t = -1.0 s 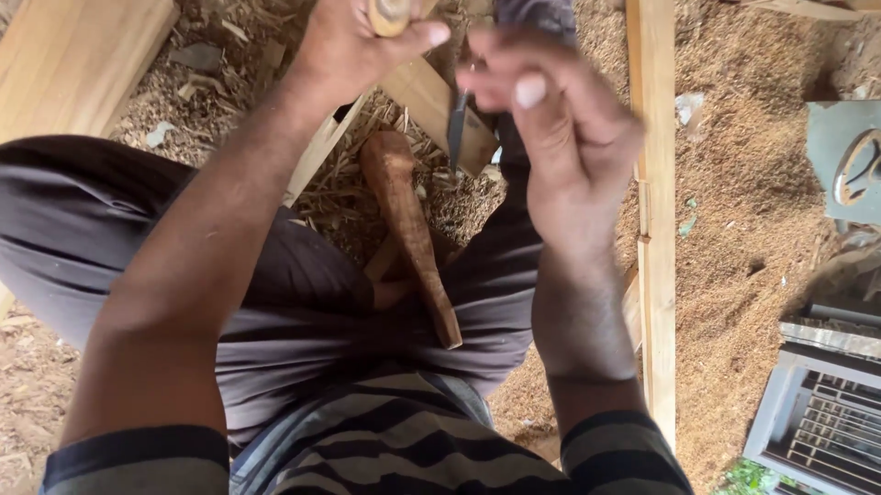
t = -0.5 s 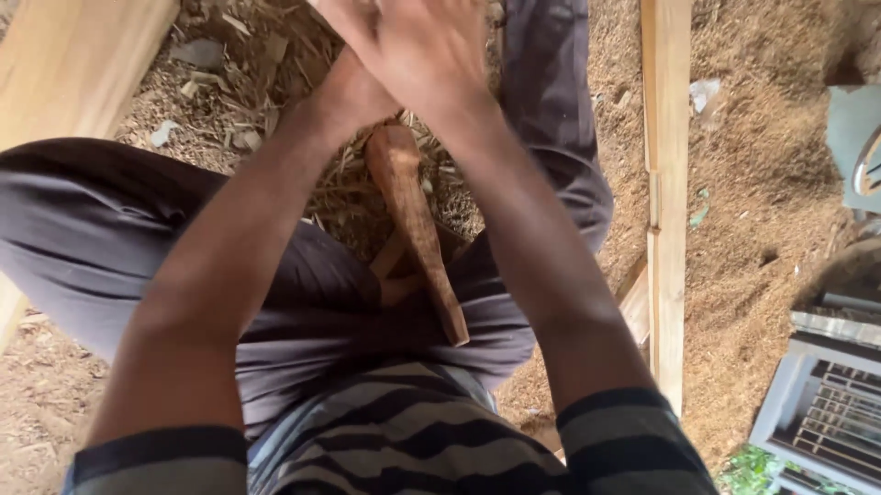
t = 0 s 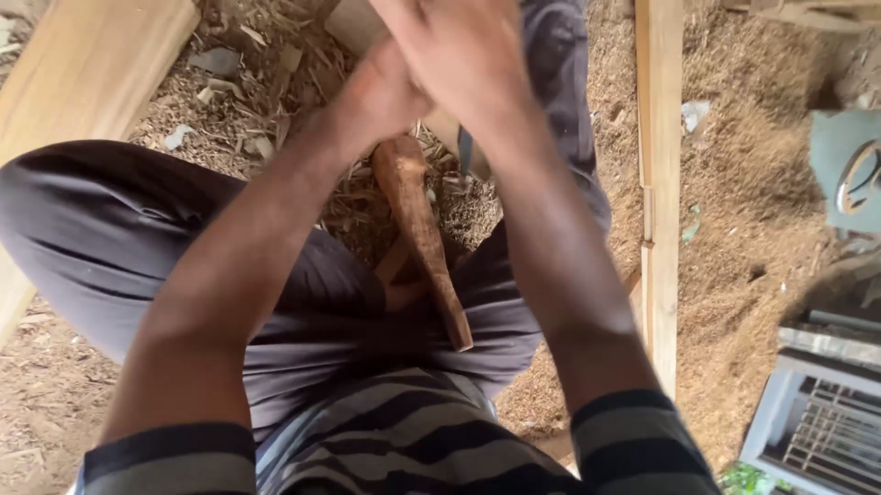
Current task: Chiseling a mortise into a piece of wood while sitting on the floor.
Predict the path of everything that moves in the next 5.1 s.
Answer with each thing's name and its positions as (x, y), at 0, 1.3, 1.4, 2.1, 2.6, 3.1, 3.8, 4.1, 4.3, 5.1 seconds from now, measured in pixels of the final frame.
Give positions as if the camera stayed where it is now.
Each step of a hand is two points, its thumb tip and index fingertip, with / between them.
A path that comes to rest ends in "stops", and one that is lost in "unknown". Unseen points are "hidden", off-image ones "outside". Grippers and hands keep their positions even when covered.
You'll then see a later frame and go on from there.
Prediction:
chisel with yellowish wooden handle: hidden hidden hidden hidden hidden (428, 75) (422, 14) (525, 98) (521, 96) (503, 87)
chisel with pale worn wooden handle: hidden hidden (488, 93) (488, 93) (488, 93) (488, 93) (488, 93) (488, 93) (480, 76) outside
left hand: (452, 70)/(459, 50) (422, 90)/(428, 76) (427, 85)/(430, 75) (458, 76)/(459, 59) (446, 80)/(450, 74) (442, 86)/(439, 77) (468, 36)/outside (423, 4)/outside (415, 1)/outside outside
right hand: outside (332, 25)/(375, 52) (322, 29)/(375, 65) (360, 27)/(397, 61) (358, 11)/(398, 55) (372, 22)/(375, 14) (425, 82)/(437, 34) (506, 124)/(509, 121) (483, 126)/(496, 120) (445, 62)/(457, 40)

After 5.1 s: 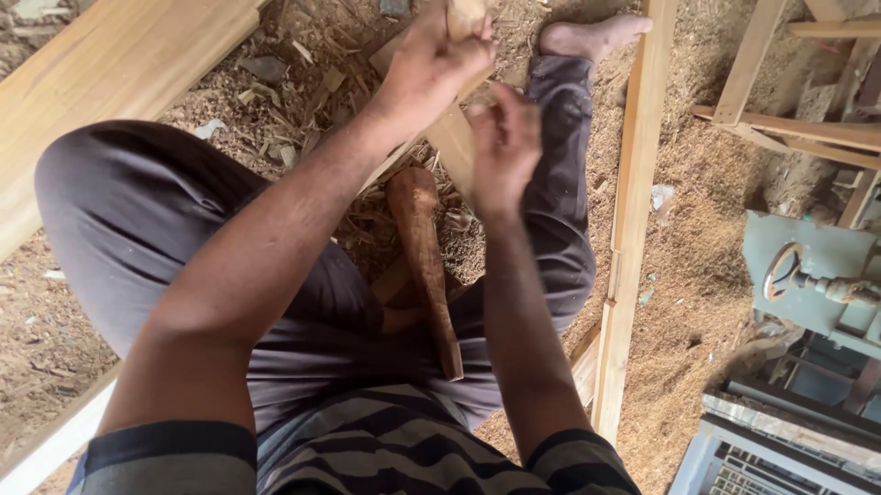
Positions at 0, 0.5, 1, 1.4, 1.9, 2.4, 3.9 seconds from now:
chisel with pale worn wooden handle: (467, 22) (469, 34) (485, 73) hidden hidden hidden (529, 70)
left hand: (489, 46)/(480, 29) (514, 58)/(489, 34) (503, 101)/(487, 80) (486, 122)/(483, 90) (486, 134)/(488, 118) (475, 125)/(484, 107) (473, 139)/(453, 131)
right hand: (479, 105)/(492, 88) (564, 75)/(573, 45) (498, 17)/(490, 11) (403, 51)/(431, 85) (431, 55)/(441, 88) (437, 53)/(435, 65) (529, 109)/(513, 100)

